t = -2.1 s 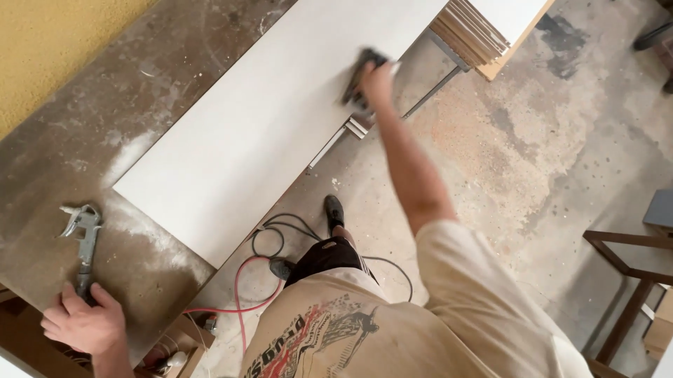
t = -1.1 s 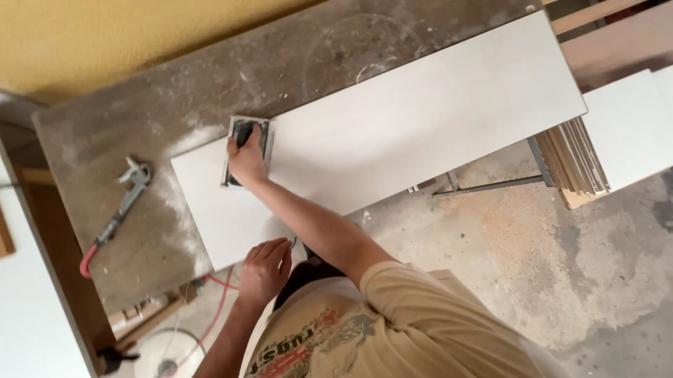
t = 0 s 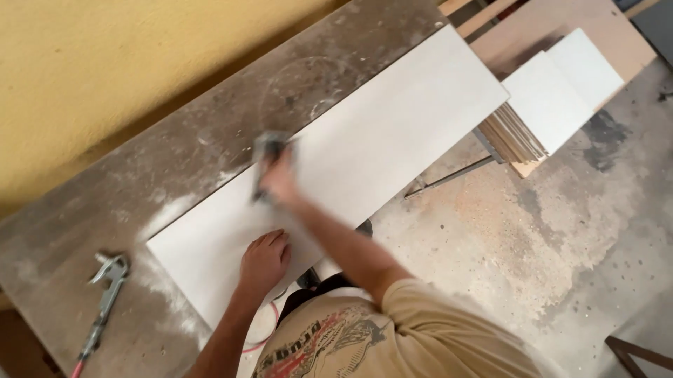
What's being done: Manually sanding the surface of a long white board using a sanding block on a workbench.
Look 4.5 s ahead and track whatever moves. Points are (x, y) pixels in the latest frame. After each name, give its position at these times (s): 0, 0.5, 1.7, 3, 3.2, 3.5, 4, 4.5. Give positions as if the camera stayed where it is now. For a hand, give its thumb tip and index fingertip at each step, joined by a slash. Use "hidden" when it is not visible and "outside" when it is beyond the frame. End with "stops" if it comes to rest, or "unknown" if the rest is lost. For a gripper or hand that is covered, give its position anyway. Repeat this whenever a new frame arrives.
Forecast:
black sanding block: (272, 167) (406, 65) (371, 138) (416, 170) (494, 112) (468, 128) (503, 84) (485, 86)
left hand: (286, 247)/(287, 238) (324, 214)/(320, 203) (339, 168)/(327, 152) (343, 180)/(336, 153) (348, 191)/(339, 169) (357, 187)/(343, 170) (368, 198)/(336, 172) (365, 199)/(334, 174)
right hand: (266, 158)/(284, 146) (413, 47)/(420, 52) (366, 131)/(382, 122) (422, 156)/(429, 152) (505, 97)/(504, 101) (475, 114)/(477, 112) (511, 71)/(508, 74) (491, 72)/(491, 74)

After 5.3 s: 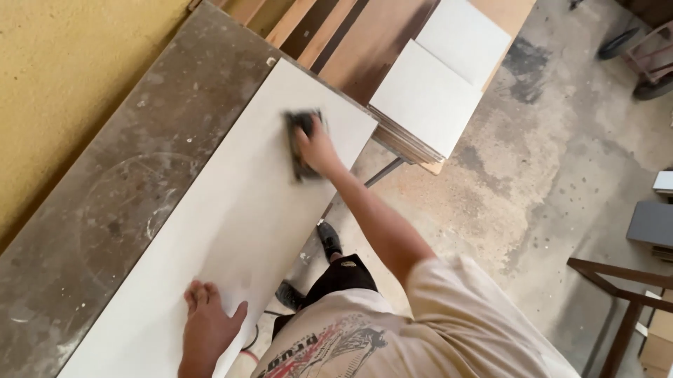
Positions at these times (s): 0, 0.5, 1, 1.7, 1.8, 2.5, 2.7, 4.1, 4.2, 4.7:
black sanding block: (307, 145) (329, 135) (307, 80) (309, 107) (284, 70) (315, 118) (248, 123) (289, 216) (259, 269) (334, 171)
left hand: (244, 303)/(205, 283) (242, 302)/(206, 284) (246, 301)/(211, 281) (241, 298)/(212, 281) (242, 299)/(213, 280) (240, 298)/(211, 282) (241, 298)/(213, 279) (227, 304)/(210, 286) (220, 310)/(209, 292) outside/(170, 355)
right hand: (299, 127)/(306, 117) (322, 122)/(332, 112) (297, 61)/(299, 50) (303, 91)/(304, 95) (271, 51)/(269, 45) (308, 103)/(314, 97) (241, 108)/(240, 96) (281, 222)/(274, 209) (242, 289)/(235, 268) (324, 160)/(328, 154)

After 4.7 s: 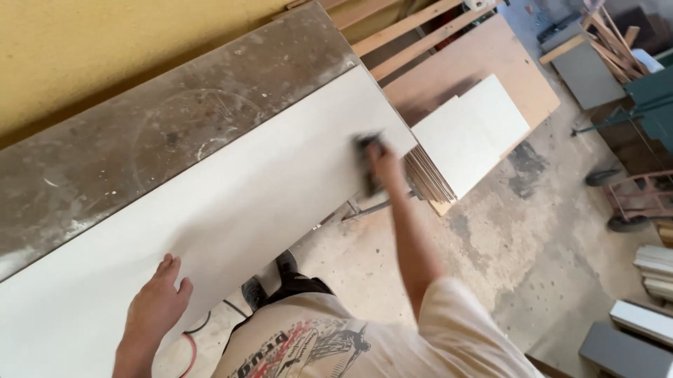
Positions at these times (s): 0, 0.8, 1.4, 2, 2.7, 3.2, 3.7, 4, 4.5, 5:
black sanding block: (372, 163) (241, 146) (268, 244) outside outside stops
left hand: (184, 280)/(176, 260) (108, 357)/(88, 340) outside outside outside outside outside outside outside outside
right hand: (371, 147)/(373, 147) (225, 130)/(231, 127) (256, 240)/(261, 223) outside outside outside outside outside outside outside

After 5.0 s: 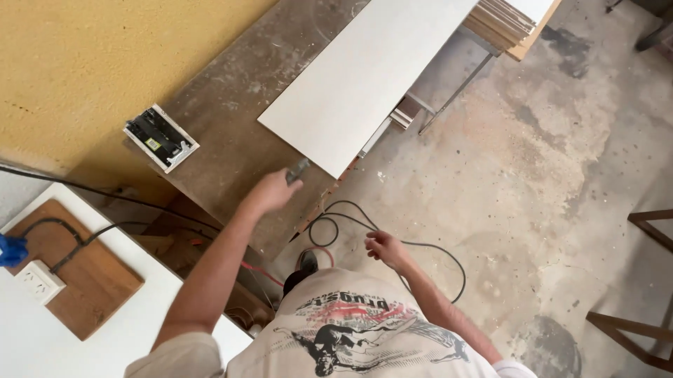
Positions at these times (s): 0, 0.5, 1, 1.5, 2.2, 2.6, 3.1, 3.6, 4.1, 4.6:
metal air blow gun with red hose: (296, 172) (389, 227) (313, 134) (298, 110) (328, 79) (363, 120) (389, 65) (347, 19) (378, 35) (456, 42)
left hand: (301, 190)/(291, 186) (405, 241)/(380, 210) (366, 266)/(357, 271) (353, 214)/(344, 218) (330, 184)/(324, 194) (343, 180)/(337, 186) (344, 161)/(337, 170) (379, 115)/(374, 121) (403, 103)/(404, 106) (398, 108)/(396, 108)
right hand: (366, 242)/(368, 237) (363, 253)/(383, 214) (324, 160)/(315, 120) (303, 116)/(306, 116) (333, 88)/(333, 87) (360, 128)/(362, 123) (385, 69)/(387, 71) (340, 8)/(340, 5) (383, 38)/(380, 42) (452, 34)/(455, 36)

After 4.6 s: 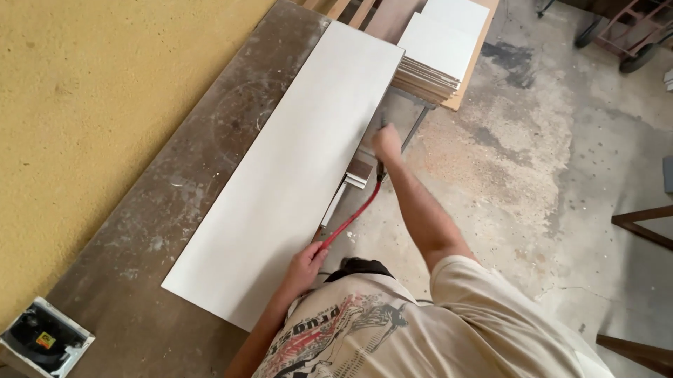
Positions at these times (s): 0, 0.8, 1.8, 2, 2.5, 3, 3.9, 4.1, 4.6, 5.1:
metal air blow gun with red hose: (383, 142) (315, 79) (412, 66) (413, 95) (368, 134) (336, 67) (423, 61) (437, 80) (371, 166) (341, 151)
left hand: (327, 252)/(328, 246) (347, 164)/(348, 161) (367, 174)/(366, 167) (364, 193)/(366, 188) (353, 228)/(359, 221) (360, 186)/(364, 185) (380, 161)/(380, 164) (369, 177)/(369, 181) (342, 264)/(345, 271) (288, 354)/(295, 342)
right hand: (376, 136)/(380, 135) (305, 67)/(304, 71) (408, 56)/(408, 66) (409, 91)/(407, 102) (370, 140)/(367, 145) (331, 63)/(333, 66) (419, 57)/(417, 60) (431, 76)/(431, 83) (365, 167)/(364, 176) (333, 148)/(339, 150)

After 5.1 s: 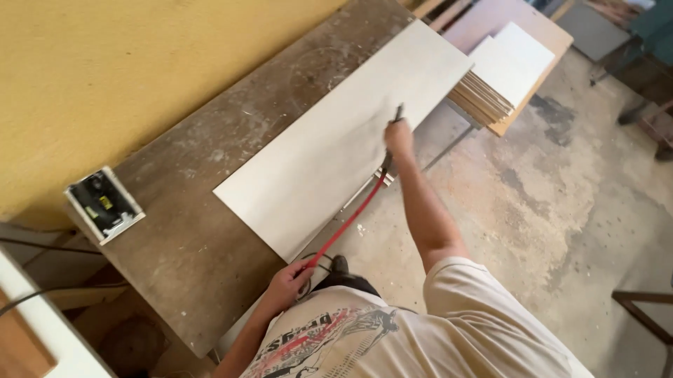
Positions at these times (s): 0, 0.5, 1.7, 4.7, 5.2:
metal air blow gun with red hose: (395, 127) (262, 179) (279, 225) hidden hidden
long white board: (347, 136) (347, 136) (347, 136) (311, 86) (328, 145)
left hand: (312, 270)/(318, 266) (274, 307)/(271, 320) (275, 302)/(269, 290) unknown
right hand: (389, 123)/(394, 127) (254, 178)/(259, 178) (270, 233)/(278, 223) outside outside

